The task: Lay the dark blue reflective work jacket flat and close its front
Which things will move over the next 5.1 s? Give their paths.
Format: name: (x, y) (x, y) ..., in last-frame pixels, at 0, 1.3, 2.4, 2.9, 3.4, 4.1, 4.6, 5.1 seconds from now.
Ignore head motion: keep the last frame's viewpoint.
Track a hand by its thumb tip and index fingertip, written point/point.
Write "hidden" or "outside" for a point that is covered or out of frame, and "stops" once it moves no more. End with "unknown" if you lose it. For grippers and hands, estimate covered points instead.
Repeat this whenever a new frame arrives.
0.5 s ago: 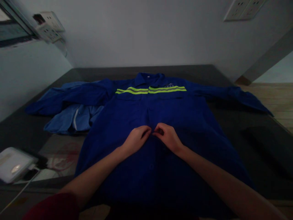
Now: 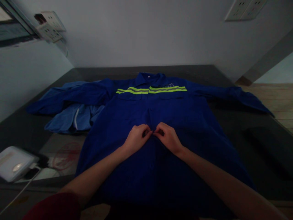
left hand: (151, 132)/(149, 135) (149, 133)/(148, 136) (149, 134)/(148, 137) (150, 132)/(149, 134) (150, 131)/(149, 134) (122, 115)/(123, 114) (124, 120)/(124, 111) (128, 109)/(128, 102)
right hand: (154, 133)/(157, 134) (153, 132)/(152, 132) (153, 129)/(155, 132) (153, 128)/(155, 131) (153, 129)/(154, 131) (185, 113)/(185, 112) (185, 121)/(185, 112) (183, 112)/(184, 105)

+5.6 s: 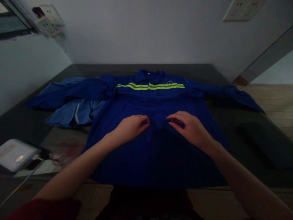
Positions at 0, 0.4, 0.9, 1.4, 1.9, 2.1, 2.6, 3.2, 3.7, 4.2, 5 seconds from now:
left hand: (146, 125)/(148, 123) (148, 135)/(147, 136) (150, 143)/(147, 140) (150, 141)/(146, 142) (151, 139)/(150, 140) (152, 139)/(151, 140) (154, 133)/(152, 135) (152, 137)/(152, 138) (150, 139)/(154, 139) (153, 138)/(151, 142) (151, 139)/(149, 142)
right hand: (171, 122)/(167, 119) (162, 134)/(156, 133) (163, 136)/(162, 131) (171, 132)/(169, 130) (161, 138)/(155, 136) (159, 138)/(152, 136) (161, 132)/(153, 132) (158, 136)/(155, 136) (157, 138)/(159, 140) (157, 139)/(159, 143) (156, 139)/(158, 142)

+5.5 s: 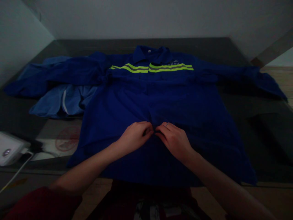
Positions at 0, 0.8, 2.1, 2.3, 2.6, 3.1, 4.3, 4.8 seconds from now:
left hand: (151, 132)/(150, 135) (150, 134)/(150, 134) (152, 131)/(149, 133) (152, 128)/(150, 131) (153, 128)/(152, 131) (153, 130)/(154, 133) (152, 120)/(149, 123) (153, 160)/(152, 152)
right hand: (157, 133)/(156, 133) (157, 134)/(157, 135) (157, 126)/(159, 130) (160, 126)/(159, 126) (160, 127)/(161, 128) (160, 129)/(159, 130) (166, 148)/(157, 138) (167, 137)/(160, 128)

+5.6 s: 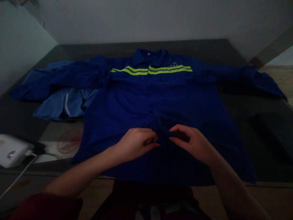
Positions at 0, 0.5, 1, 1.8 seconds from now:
left hand: (157, 145)/(153, 144) (158, 143)/(153, 144) (160, 142)/(155, 142) (157, 138)/(154, 141)
right hand: (169, 138)/(168, 136) (165, 139)/(161, 138) (166, 141)/(162, 137) (164, 143)/(160, 140)

